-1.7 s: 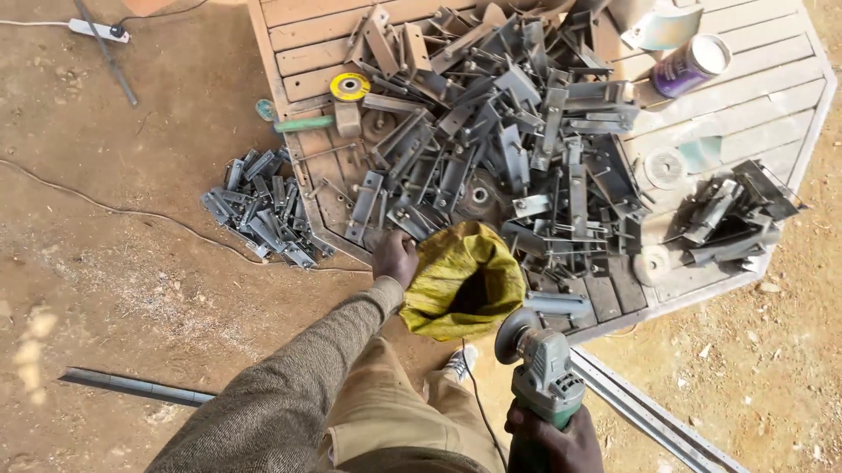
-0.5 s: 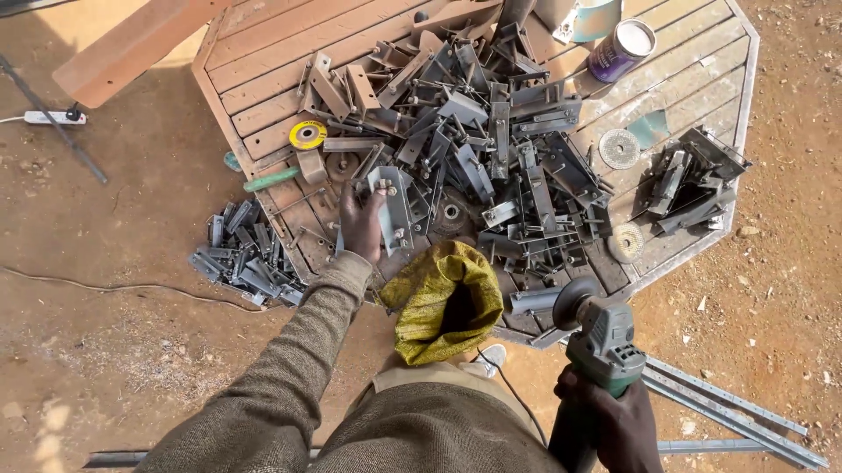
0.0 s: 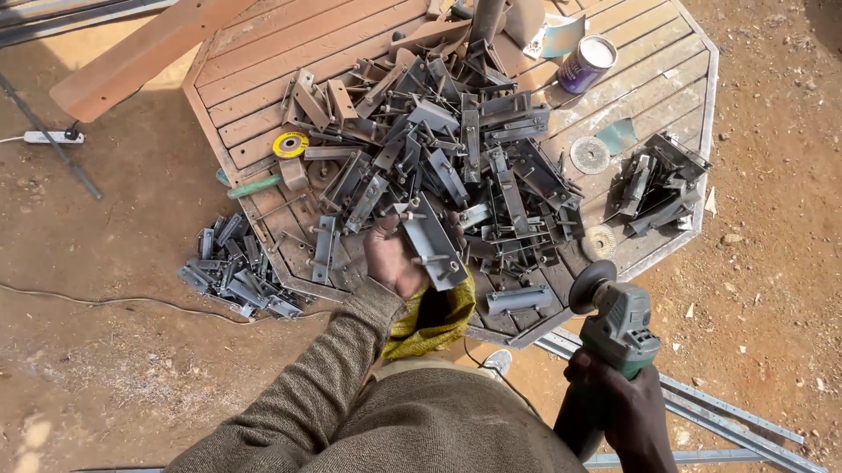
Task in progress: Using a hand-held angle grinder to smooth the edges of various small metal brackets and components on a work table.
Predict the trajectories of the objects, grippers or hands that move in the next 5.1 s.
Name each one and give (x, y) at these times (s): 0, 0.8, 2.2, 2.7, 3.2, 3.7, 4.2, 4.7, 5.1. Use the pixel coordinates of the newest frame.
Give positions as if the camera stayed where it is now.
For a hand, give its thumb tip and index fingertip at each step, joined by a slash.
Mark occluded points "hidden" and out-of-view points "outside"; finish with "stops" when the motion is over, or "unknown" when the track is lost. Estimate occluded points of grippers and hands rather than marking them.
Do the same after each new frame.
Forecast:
green and gray angle grinder: (616, 335) (719, 344) (638, 342) (634, 350) (635, 353) (649, 352) (653, 353) (647, 338) (628, 346)
blue-gray steel bracket with bolts: (430, 242) (542, 326) (538, 301) (526, 296) (537, 293) (522, 308) (541, 304) (553, 301) (547, 290)
left hand: (399, 214)/(438, 208) (539, 293)/(542, 294) (579, 331)/(538, 290) (507, 230)/(519, 266) (536, 234)/(537, 249) (509, 249)/(491, 245) (532, 269)/(570, 292) (553, 268)/(552, 284) (535, 248)/(540, 262)
right hand: (581, 363)/(581, 353) (690, 377)/(683, 358) (609, 384)/(618, 352) (614, 392)/(627, 364) (617, 392)/(624, 369) (627, 390)/(641, 377) (630, 389)/(645, 379) (620, 375)/(637, 361) (613, 393)/(621, 369)

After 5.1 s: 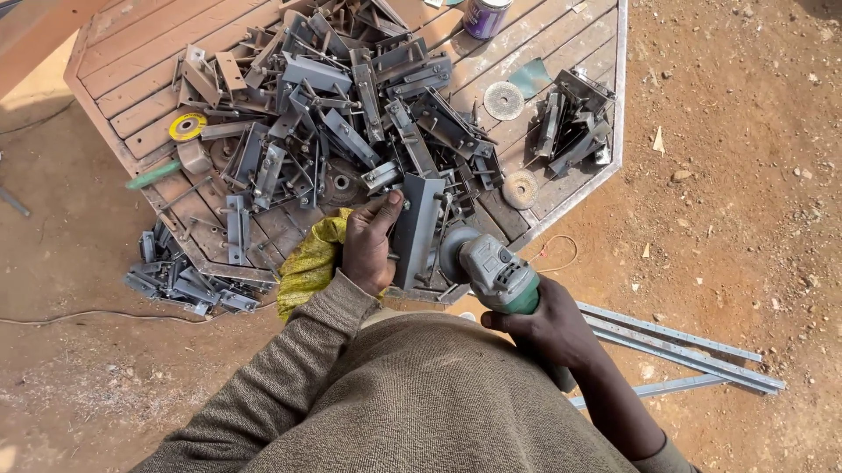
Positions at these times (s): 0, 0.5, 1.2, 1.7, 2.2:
green and gray angle grinder: (497, 275) (512, 259) (495, 288) (498, 289) (404, 295)
blue-gray steel bracket with bolts: (417, 231) (430, 225) (413, 206) (388, 254) (293, 325)
left hand: (396, 190)/(404, 204) (407, 182)/(417, 190) (391, 158)/(399, 169) (378, 255)/(372, 241) (265, 342)/(253, 305)
right hand: (482, 321)/(497, 299) (485, 306)/(500, 286) (483, 338)/(501, 310) (494, 337)/(496, 319) (407, 343)/(405, 314)

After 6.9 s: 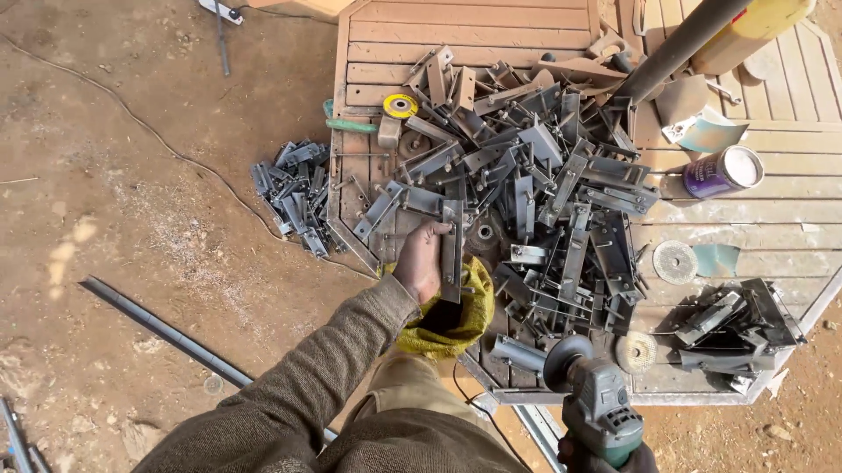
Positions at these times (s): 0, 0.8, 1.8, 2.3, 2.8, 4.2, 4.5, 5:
green and gray angle grinder: (601, 410) outside outside outside outside outside outside outside
dark gray steel bracket with bolts: (451, 250) (519, 426) (515, 422) (521, 429) (528, 432) (489, 394) (498, 392) (513, 417)
left hand: (446, 225)/(447, 226) (522, 415)/(517, 399) (504, 426)/(516, 375) (515, 434)/(529, 384) (521, 438)/(536, 381) (483, 352)/(475, 339) (489, 347)/(484, 339) (515, 372)/(504, 368)
right hand: (573, 426)/(581, 409) outside outside outside outside outside outside outside

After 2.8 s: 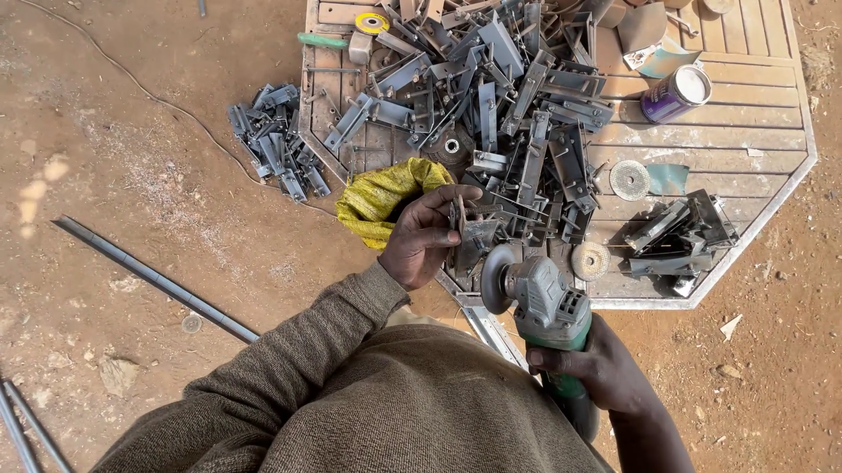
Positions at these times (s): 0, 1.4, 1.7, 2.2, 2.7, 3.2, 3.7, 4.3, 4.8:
green and gray angle grinder: (549, 309) (527, 305) (535, 308) (536, 313) (530, 317) (536, 314) (569, 312) (571, 311) (562, 309)
dark gray steel bracket with bolts: (468, 235) (444, 244) (453, 246) (466, 269) (474, 272) (485, 239) (502, 204) (512, 208) (525, 203)
left hand: (462, 237)/(478, 193) (438, 203)/(433, 195) (445, 203)/(441, 198) (469, 228)/(459, 225) (481, 222)/(475, 224) (495, 194)/(490, 189) (500, 144)/(505, 139) (517, 150)/(520, 145) (522, 150)/(503, 164)
right hand: (533, 359)/(541, 332) (510, 342)/(538, 328) (514, 347)/(538, 326) (514, 350)/(549, 339) (512, 350)/(544, 333) (519, 346)/(550, 329) (544, 352)/(559, 325) (548, 347)/(559, 317) (542, 348)/(557, 314)

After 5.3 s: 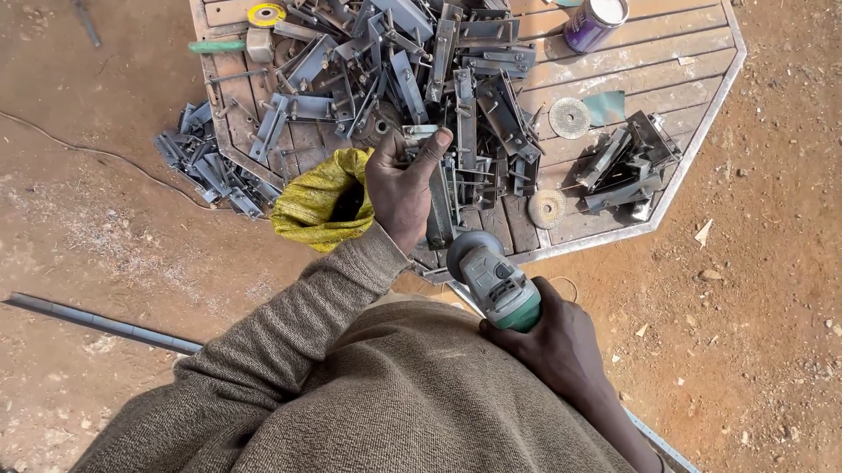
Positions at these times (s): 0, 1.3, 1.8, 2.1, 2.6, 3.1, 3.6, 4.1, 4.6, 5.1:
green and gray angle grinder: (497, 285) (492, 287) (518, 282) (543, 281) (556, 278) (555, 282) (566, 275) (567, 284) (580, 284) (570, 277)
dark gray steel bracket with bolts: (438, 204) (432, 206) (419, 167) (418, 199) (425, 192) (430, 183) (447, 184) (410, 131) (431, 159) (479, 178)
left hand: (444, 134)/(424, 161) (402, 130)/(388, 173) (414, 176)/(395, 163) (428, 184)/(426, 176) (414, 205)/(422, 188) (417, 176)/(423, 173) (428, 176)/(428, 177) (404, 148)/(399, 136) (410, 142)/(397, 146) (474, 174)/(474, 154)
right hand: (482, 328)/(525, 317) (481, 329)/(522, 318) (495, 320)/(535, 317) (516, 315)/(540, 306) (530, 314)/(549, 308) (528, 317)/(548, 309) (538, 309)/(559, 305) (540, 317)/(561, 311) (551, 313)/(572, 310) (544, 308)/(568, 300)

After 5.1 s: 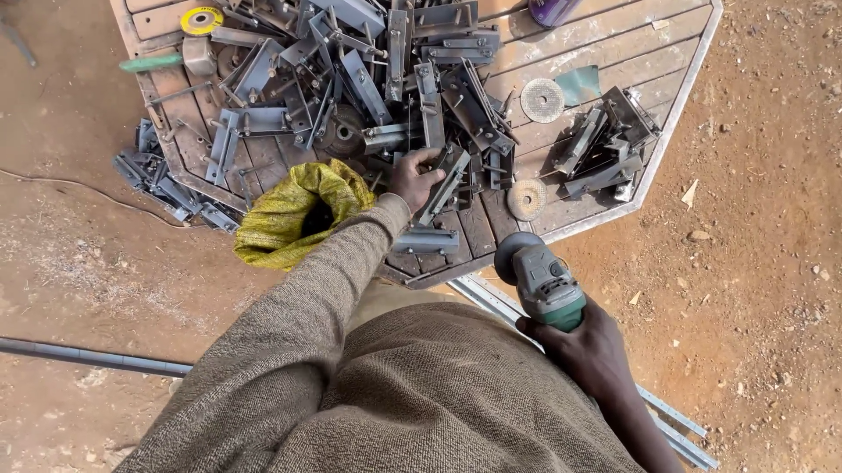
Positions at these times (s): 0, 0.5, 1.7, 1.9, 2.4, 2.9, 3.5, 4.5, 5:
green and gray angle grinder: (546, 286) (543, 307) (536, 320) (543, 317) (546, 320) (554, 316) (550, 307) (552, 316) (542, 326)
light gray steel bracket with bolts: (426, 240) (431, 242) (450, 225) (463, 227) (447, 213) (453, 206) (497, 217) (514, 244) (498, 235)
left hand: (442, 173)/(440, 151) (431, 256)/(435, 238) (464, 247)/(454, 238) (474, 240)/(478, 211) (423, 220)/(426, 214) (420, 215)/(427, 204) (481, 228)/(494, 235) (489, 262)/(494, 272) (476, 243)/(481, 255)
right hand: (521, 324)/(546, 308) (521, 345)/(543, 326) (506, 365)/(520, 347) (518, 378)/(519, 342) (519, 371)/(524, 348) (520, 361)/(530, 349) (519, 356)/(529, 334) (519, 367)/(533, 335) (514, 376)/(518, 347)

